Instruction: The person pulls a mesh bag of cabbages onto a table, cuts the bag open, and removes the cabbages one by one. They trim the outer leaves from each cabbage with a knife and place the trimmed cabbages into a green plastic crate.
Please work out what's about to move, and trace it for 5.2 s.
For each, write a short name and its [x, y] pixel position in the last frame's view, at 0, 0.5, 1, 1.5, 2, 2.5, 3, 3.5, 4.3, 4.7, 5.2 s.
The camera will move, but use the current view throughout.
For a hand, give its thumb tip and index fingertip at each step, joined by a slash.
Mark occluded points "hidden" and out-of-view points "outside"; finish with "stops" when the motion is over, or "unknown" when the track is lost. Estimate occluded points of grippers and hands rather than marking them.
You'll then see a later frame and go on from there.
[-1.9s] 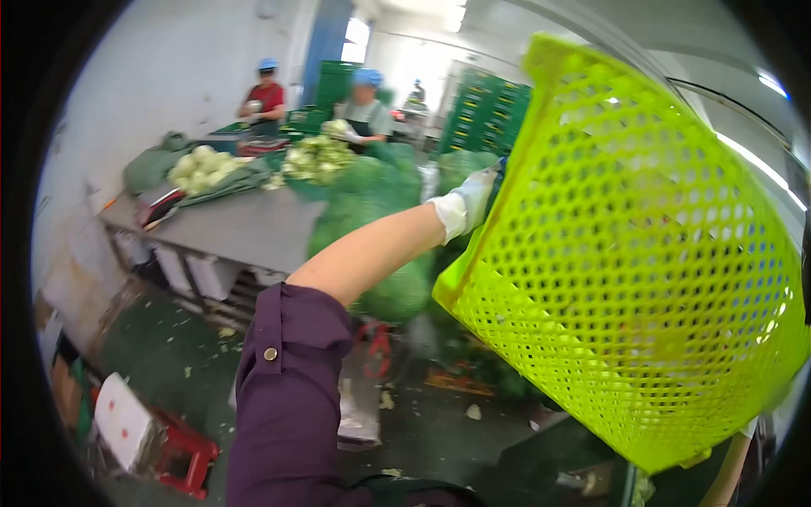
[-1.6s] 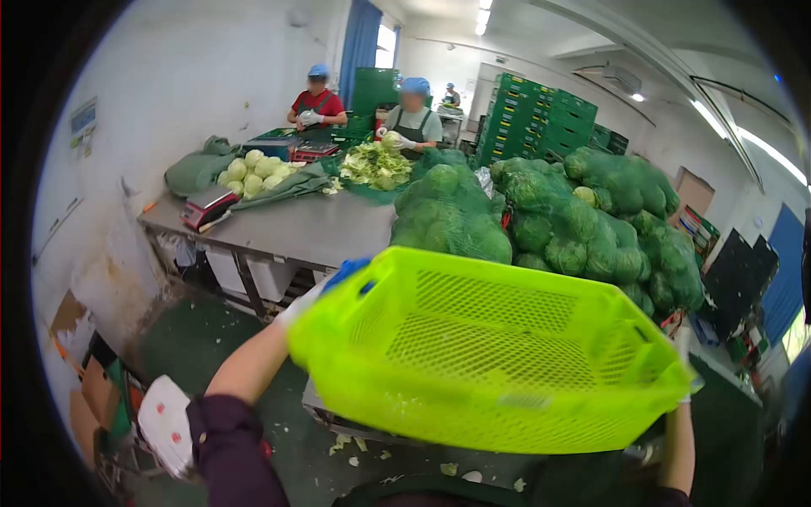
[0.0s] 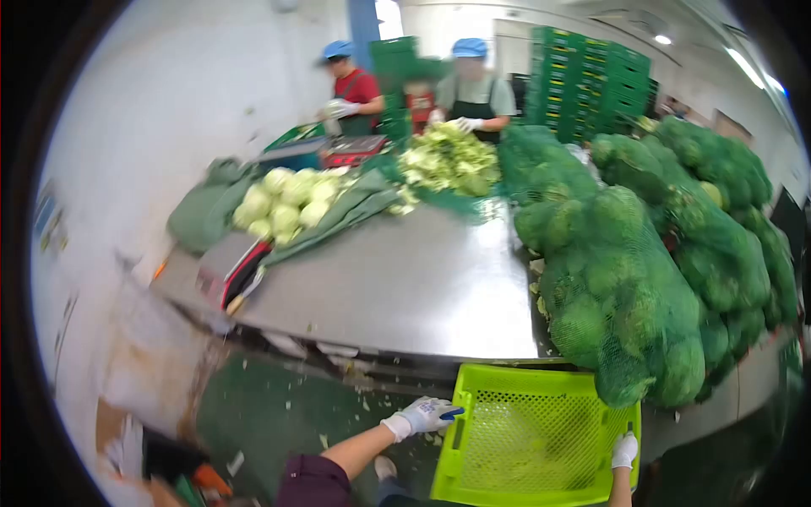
green mesh bag of cabbages: [611, 292] [611, 292] [611, 292] [612, 281] [565, 261] [486, 253] [486, 240] [482, 229] [470, 226] [469, 217] [472, 212]
left hand: [449, 424]/[455, 411] [416, 392]/[430, 379] [543, 289]/[568, 280] [656, 283]/[658, 269] [598, 246]/[595, 242] [495, 192]/[494, 186] [394, 287]/[407, 260] [384, 238]/[396, 226] [411, 189]/[412, 186] [411, 189]/[411, 186] [411, 189]/[413, 179]
right hand: [615, 435]/[619, 438] [536, 481]/[533, 490] [657, 398]/[641, 408] [651, 396]/[644, 403] [532, 370]/[534, 369] [380, 353]/[380, 357] [444, 332]/[466, 333] [418, 295]/[433, 299] [395, 266]/[418, 282] [396, 254]/[405, 266] [450, 200]/[450, 205]

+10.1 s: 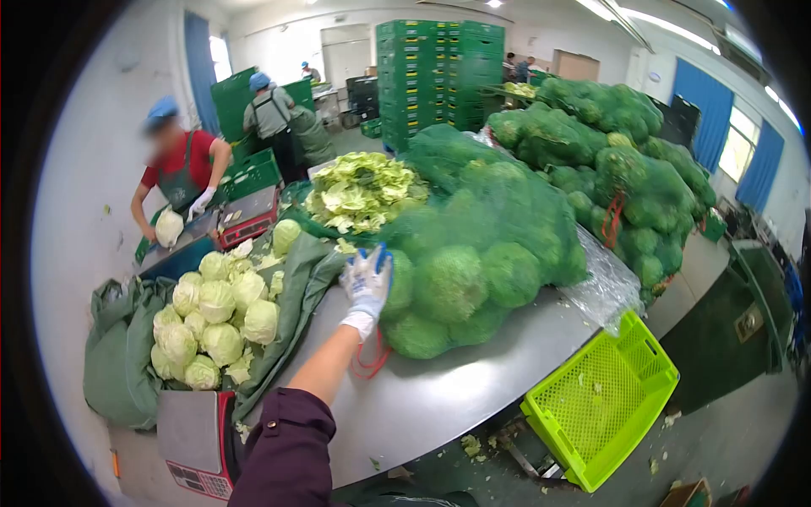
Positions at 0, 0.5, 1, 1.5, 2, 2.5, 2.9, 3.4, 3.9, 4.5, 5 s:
knife with wooden handle: hidden [235, 458] [238, 445] [333, 419] [590, 357] [585, 253] [533, 247] [555, 238] [585, 235] [613, 246] [554, 222]
left hand: [391, 258]/[379, 246] [384, 266]/[375, 248] [267, 463]/[255, 446] [348, 440]/[327, 421] [573, 364]/[574, 335] [426, 259]/[425, 247] [431, 254]/[427, 242] [430, 256]/[425, 244] [428, 258]/[423, 244] [427, 257]/[427, 245] [431, 264]/[426, 252]
right hand: [547, 476]/[551, 482] [496, 466]/[507, 471] [520, 453]/[534, 458] [517, 429]/[523, 436] [569, 384]/[568, 376] [569, 255]/[569, 262] [516, 246]/[508, 247] [560, 244]/[560, 240] [591, 242]/[591, 240] [616, 257]/[617, 259] [564, 222]/[564, 221]

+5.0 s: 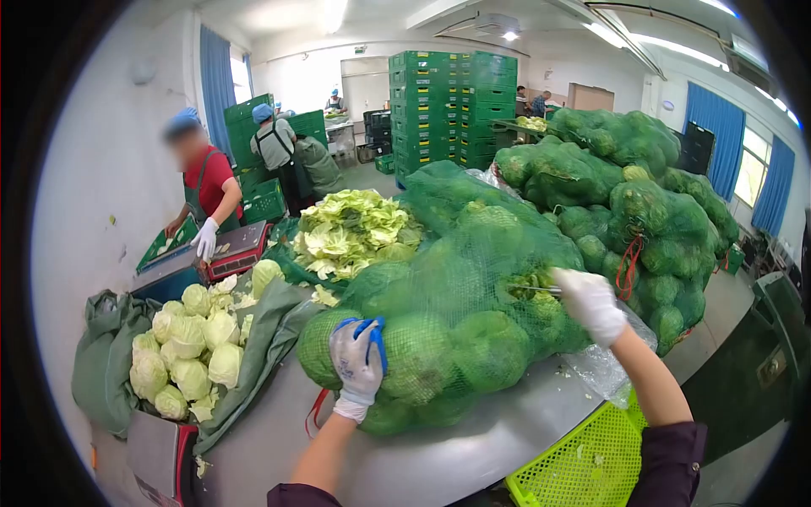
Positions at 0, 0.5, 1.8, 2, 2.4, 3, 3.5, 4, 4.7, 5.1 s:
green mesh bag of cabbages: [450, 323] [448, 325] [439, 333] [427, 339] [440, 338] [442, 333] [443, 328] [434, 330] [453, 335] [447, 335]
knife with wooden handle: [545, 289] hidden [390, 283] [423, 281] [378, 293] [419, 326] [367, 329] [376, 329] [375, 388] [387, 456]
left hand: [379, 339]/[376, 323] [380, 345]/[372, 332] [316, 359]/[300, 336] [325, 366]/[303, 341] [327, 368]/[302, 342] [318, 364]/[299, 338] [326, 374]/[297, 349] [322, 377]/[292, 353] [315, 352]/[309, 323] [311, 360]/[315, 335]
right hand: [562, 285]/[563, 283] [701, 294]/[703, 298] [402, 285]/[408, 278] [441, 279]/[442, 274] [392, 288]/[399, 281] [411, 309]/[417, 331] [357, 317]/[350, 325] [363, 316]/[354, 328] [364, 401]/[373, 412] [383, 481]/[397, 479]

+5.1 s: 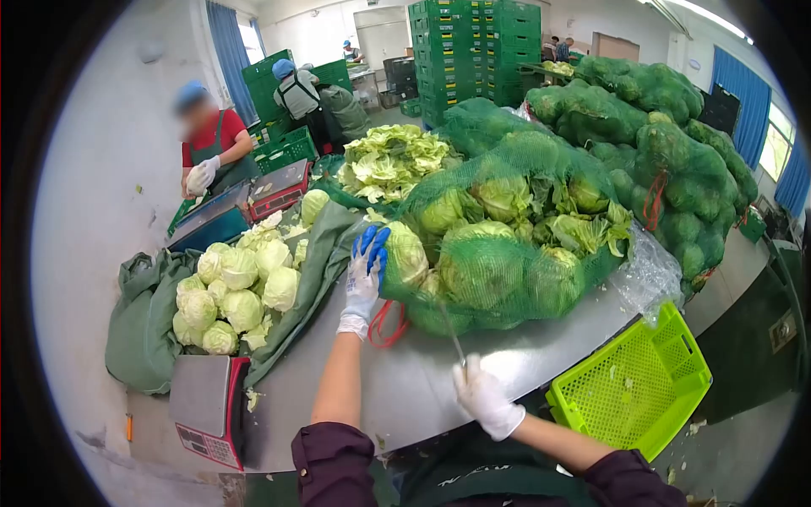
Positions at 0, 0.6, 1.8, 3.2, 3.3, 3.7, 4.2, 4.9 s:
green mesh bag of cabbages: [504, 234] [496, 237] [512, 245] [517, 248] [518, 249] [515, 241] stops
knife with wooden handle: [456, 345] [474, 381] [512, 325] [618, 338] [626, 352] hidden hidden [628, 351]
pale green cabbage: [553, 279] [553, 279] [553, 279] [553, 279] [553, 279] [566, 299] [579, 322] [590, 329]
green cabbage with brownish stem: hidden hidden [466, 362] [381, 335] stops
left hand: [386, 254]/[389, 232] [417, 310]/[424, 282] [486, 374]/[474, 341] [557, 383]/[556, 370] [556, 383]/[556, 369] [563, 285]/[562, 265] [583, 340]/[585, 314] [618, 340]/[624, 302]
right hand: [453, 371]/[464, 370] [474, 399]/[477, 400] [481, 348]/[497, 345] [616, 345]/[620, 347] [623, 366]/[628, 369] [652, 446]/[660, 454] [656, 443]/[652, 457] [618, 372]/[624, 369]

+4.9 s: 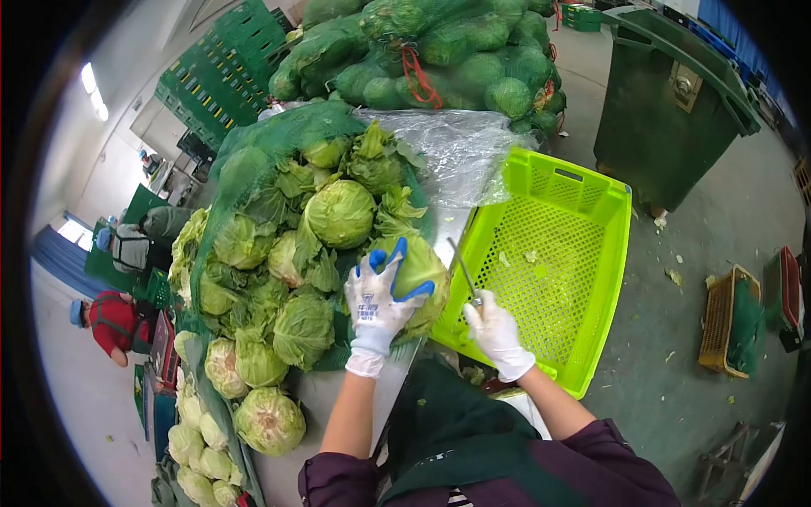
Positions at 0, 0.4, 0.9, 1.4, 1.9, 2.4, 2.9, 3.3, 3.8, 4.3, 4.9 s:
knife with wooden handle: [465, 276] [446, 287] [431, 269] [434, 256] [443, 249] [515, 220] [439, 245] [468, 210] [478, 224] [487, 235] [455, 221]
pale green cabbage: [405, 286] [410, 281] [389, 265] [395, 259] [399, 270] [424, 259] [424, 254] [436, 253] [417, 269] [417, 272] [423, 275]
cabbage stem end with outer leaves: hidden hidden hidden hidden [447, 232] [444, 203] stops
left hand: [424, 291]/[396, 247] [422, 264]/[396, 239] [370, 229]/[371, 223] [366, 222]/[362, 225] [371, 258]/[356, 239] [407, 253]/[385, 225] [425, 243]/[396, 223] [436, 248]/[406, 229] [413, 269]/[381, 239] [407, 276]/[377, 251] [420, 283]/[392, 248]
right hand: [468, 309]/[477, 296] [450, 311]/[461, 310] [441, 281]/[442, 281] [442, 264]/[444, 263] [450, 265]/[444, 267] [507, 231]/[507, 235] [451, 258]/[463, 231] [461, 207]/[469, 218] [463, 264]/[476, 232] [489, 232]/[488, 243] [447, 236]/[457, 236]

